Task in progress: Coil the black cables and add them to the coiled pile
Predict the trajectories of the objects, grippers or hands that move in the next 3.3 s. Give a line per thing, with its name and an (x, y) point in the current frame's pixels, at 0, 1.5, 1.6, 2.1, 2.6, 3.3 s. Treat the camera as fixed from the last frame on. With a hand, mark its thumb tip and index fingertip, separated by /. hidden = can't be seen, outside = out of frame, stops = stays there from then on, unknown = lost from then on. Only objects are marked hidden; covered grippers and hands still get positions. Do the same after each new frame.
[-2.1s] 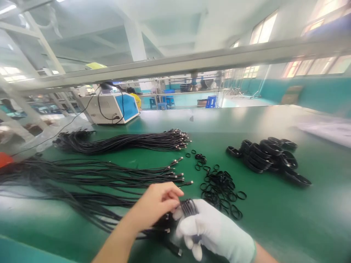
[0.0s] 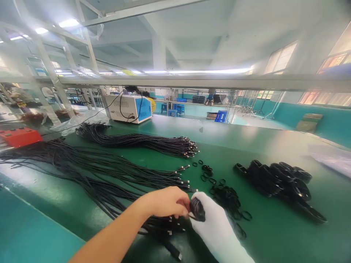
black cable: (197, 210) (199, 204) (200, 207) (194, 208) (193, 212) (188, 201)
left hand: (188, 219)/(192, 219) (203, 200)/(196, 196) (200, 195)/(194, 196) (197, 211)/(196, 216) (182, 204)/(196, 201) (187, 200)/(193, 188)
right hand: (192, 218)/(190, 204) (190, 213)/(186, 197) (191, 210)/(188, 198) (192, 222)/(183, 208) (189, 234)/(182, 208) (189, 213)/(184, 196)

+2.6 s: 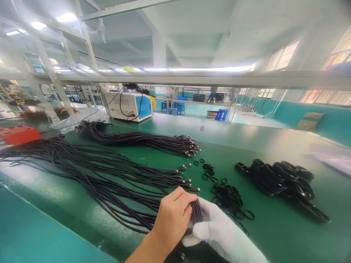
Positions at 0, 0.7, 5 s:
black cable: (196, 213) (191, 202) hidden
left hand: (185, 204)/(198, 201) (190, 200)/(195, 188) unknown
right hand: (193, 235)/(184, 208) (192, 214)/(187, 196) (212, 219)/(200, 212)

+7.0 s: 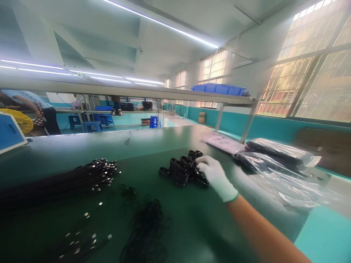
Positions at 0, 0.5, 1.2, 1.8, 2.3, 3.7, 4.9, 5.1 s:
right hand: (197, 167)/(193, 166) outside (128, 226)/(110, 243) outside outside outside outside outside

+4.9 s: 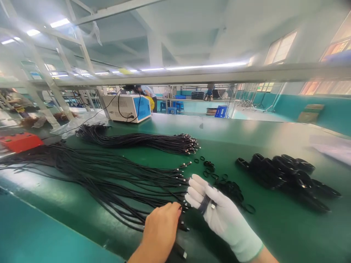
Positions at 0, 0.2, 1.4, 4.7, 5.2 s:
black cable: (205, 205) (204, 205) (195, 249) (185, 246) outside
left hand: (175, 210)/(180, 215) (186, 223)/(190, 233) (192, 226)/(187, 222) (168, 232)/(170, 241) (175, 230)/(176, 230)
right hand: (206, 186)/(197, 178) (206, 185)/(197, 179) (192, 235)/(179, 241) (185, 238)/(177, 225) outside/(172, 260)

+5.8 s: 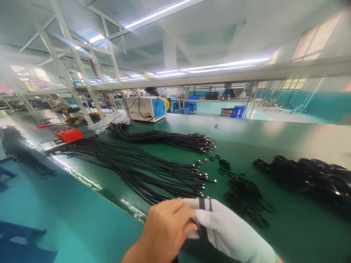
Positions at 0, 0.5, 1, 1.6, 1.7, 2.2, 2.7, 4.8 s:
black cable: (202, 223) (204, 224) (212, 210) (204, 235) (205, 234) (212, 231) (207, 217) (211, 216)
left hand: (191, 220)/(193, 225) (191, 219)/(196, 235) (197, 225)/(197, 234) (191, 199)/(196, 201) (190, 201)/(194, 207) (207, 226)/(206, 224) (199, 213)/(203, 213) (203, 206)/(218, 209)
right hand: (198, 209)/(187, 202) (206, 210)/(195, 202) (207, 199)/(197, 189) (196, 225)/(196, 226) (197, 220)/(190, 223) (209, 231)/(199, 247) (207, 228)/(203, 248) (223, 214)/(208, 199)

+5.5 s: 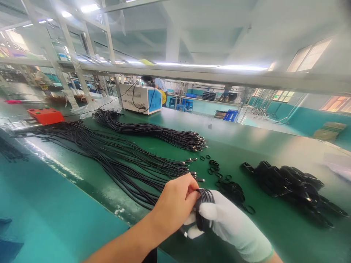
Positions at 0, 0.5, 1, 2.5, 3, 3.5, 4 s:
black cable: (204, 208) (200, 210) (255, 177) (225, 189) (207, 196) (224, 202) (226, 198)
left hand: (194, 193)/(197, 196) (196, 198)/(195, 197) (195, 175)/(194, 177) unknown
right hand: (200, 211)/(186, 205) (193, 212)/(188, 214) (247, 169)/(239, 167) (220, 206)/(210, 189) (199, 207)/(201, 176) (221, 218)/(211, 192) (231, 211)/(212, 187)

